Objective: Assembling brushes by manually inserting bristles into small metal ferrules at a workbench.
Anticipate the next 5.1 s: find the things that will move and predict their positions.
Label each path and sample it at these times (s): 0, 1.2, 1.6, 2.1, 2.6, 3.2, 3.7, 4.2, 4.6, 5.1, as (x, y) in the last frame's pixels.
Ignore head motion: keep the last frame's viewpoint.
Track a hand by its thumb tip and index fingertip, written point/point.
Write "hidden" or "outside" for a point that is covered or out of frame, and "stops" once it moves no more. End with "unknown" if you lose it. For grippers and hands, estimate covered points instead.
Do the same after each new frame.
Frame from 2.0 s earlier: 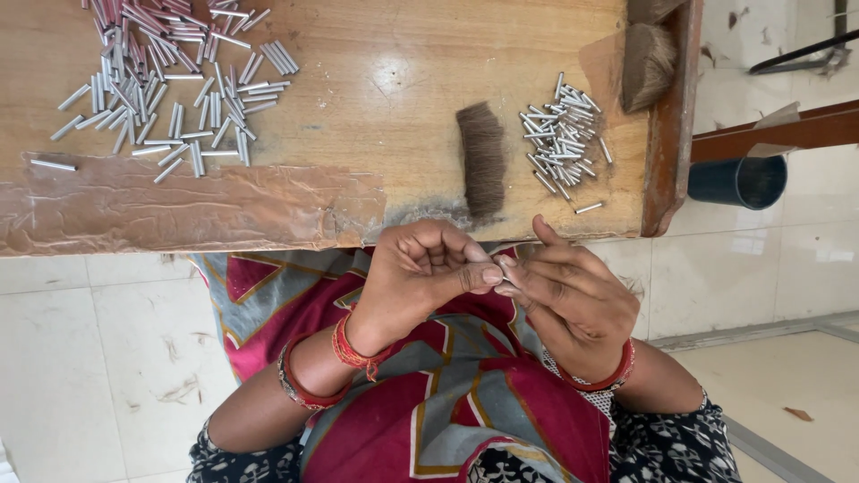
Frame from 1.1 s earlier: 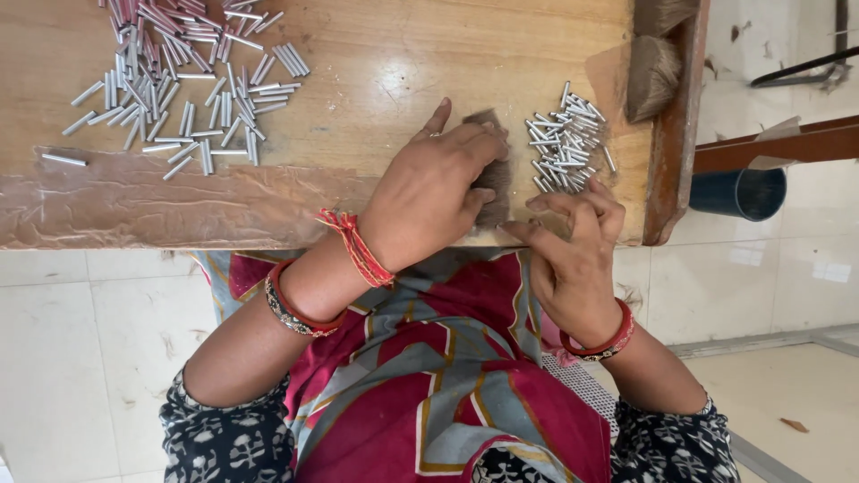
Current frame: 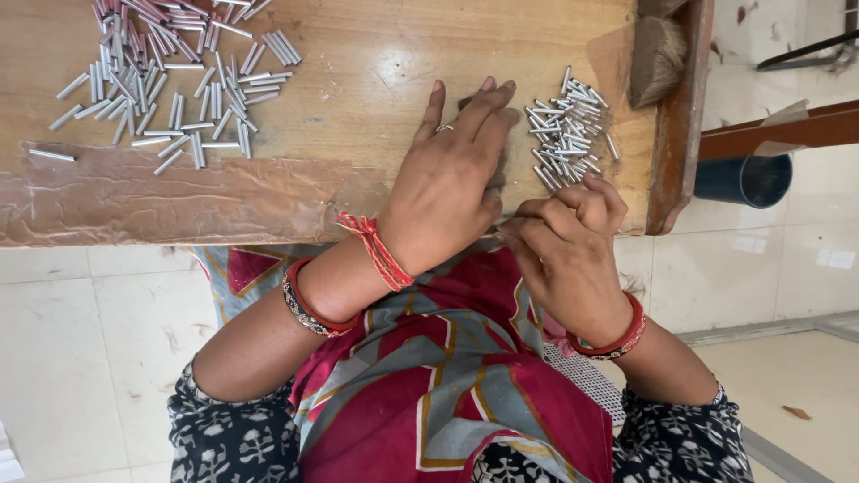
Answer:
small silver metal ferrule: (246, 141) (246, 141) (246, 141) (377, 206) (503, 268) (495, 266) (493, 256) (498, 262) (497, 270) (493, 262)
small tuft of brown bristles: (498, 231) (503, 238) (500, 238) (498, 244) (514, 274) (509, 275) (501, 262) (505, 266) (505, 274) hidden
left hand: (486, 191)/(512, 113) (488, 268)/(486, 268) (467, 248)/(469, 240) (275, 113)/(275, 95) (484, 254)/(483, 243) (480, 254)/(476, 242) (477, 252)/(472, 243) (479, 259)/(473, 248) (477, 265)/(471, 256) (482, 260)/(476, 256)
right hand: (513, 241)/(508, 232) (502, 277)/(500, 246) (522, 257)/(510, 244) (521, 253)/(511, 241) (517, 274)/(519, 261) (505, 269)/(506, 255) (507, 269)/(498, 243) (503, 280)/(503, 246) (512, 281)/(501, 256) (512, 274)/(498, 254)

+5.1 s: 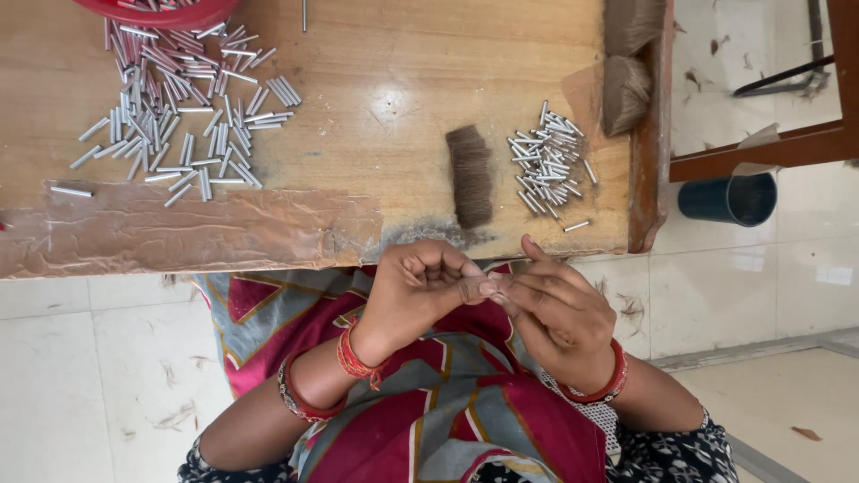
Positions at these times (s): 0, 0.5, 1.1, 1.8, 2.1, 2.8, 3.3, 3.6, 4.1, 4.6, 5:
small tuft of brown bristles: hidden hidden hidden (490, 251) (482, 247) (485, 281) (482, 275) (485, 266) (491, 267) (501, 295) (495, 302)
left hand: (482, 284)/(475, 280) (466, 198)/(482, 155) (476, 225)/(490, 146) (480, 218)/(501, 146) (471, 219)/(469, 163) (464, 287)/(466, 278) (474, 289)/(477, 293) (348, 179)/(346, 174) (334, 165)/(333, 146) (471, 277)/(468, 270) (469, 285)/(467, 275)
right hand: (511, 296)/(497, 278) (530, 254)/(499, 243) (500, 252)/(500, 250) (501, 261)/(499, 253) (499, 262)/(489, 241) (497, 290)/(491, 279) (503, 298)/(485, 280) (511, 273)/(501, 261) (510, 278)/(498, 267) (503, 298)/(505, 286) (493, 296)/(495, 286)

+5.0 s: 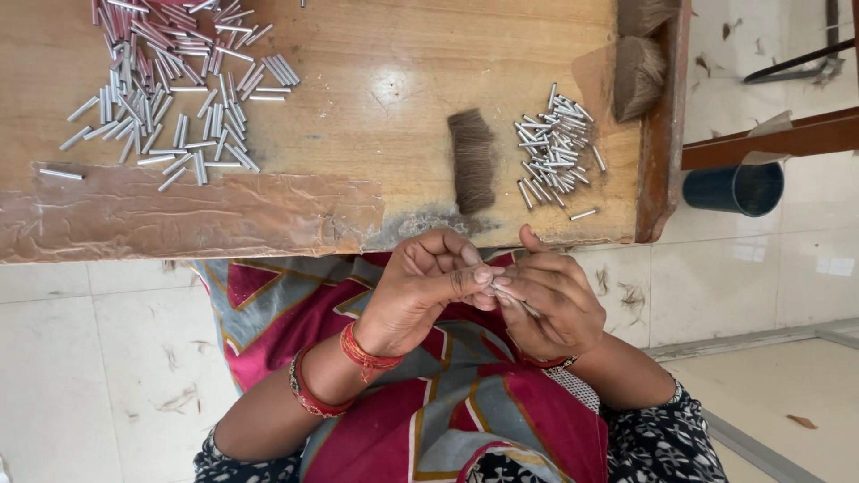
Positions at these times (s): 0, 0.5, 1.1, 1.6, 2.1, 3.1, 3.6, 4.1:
flat stack of brown bristles: (472, 161) (472, 161) (472, 161) (472, 161) (472, 161) (497, 154) (502, 160) (494, 155)
left hand: (476, 274)/(474, 264) (471, 264)/(466, 253) (477, 274)/(469, 263) (472, 269)/(470, 267) (475, 273)/(471, 272) (486, 200)/(459, 121) (476, 184)/(452, 107) (469, 265)/(458, 175)
right hand: (500, 285)/(503, 275) (505, 278)/(496, 253) (509, 288)/(501, 264) (512, 280)/(500, 259) (512, 283)/(497, 263) (491, 211)/(485, 93) (566, 195)/(558, 101) (583, 258)/(548, 144)

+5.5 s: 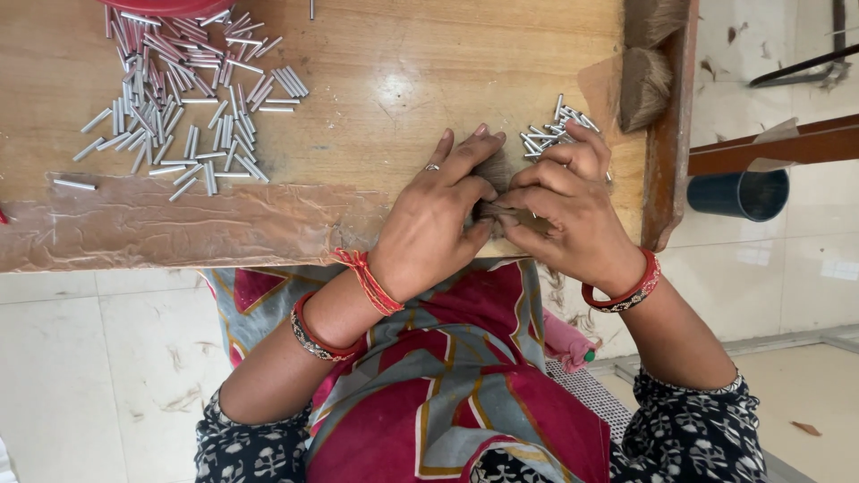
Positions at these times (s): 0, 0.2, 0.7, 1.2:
flat stack of brown bristles: (493, 172) (488, 165) (477, 160) (474, 174)
small tuft of brown bristles: (489, 209) (518, 209) (490, 239) (476, 231)
left hand: (483, 225)/(486, 205) (479, 218)/(484, 197) (404, 204)/(411, 153) (456, 258)/(447, 178)
right hand: (506, 225)/(509, 207) (527, 226)/(536, 203) (501, 252)/(503, 237) (563, 282)/(540, 166)

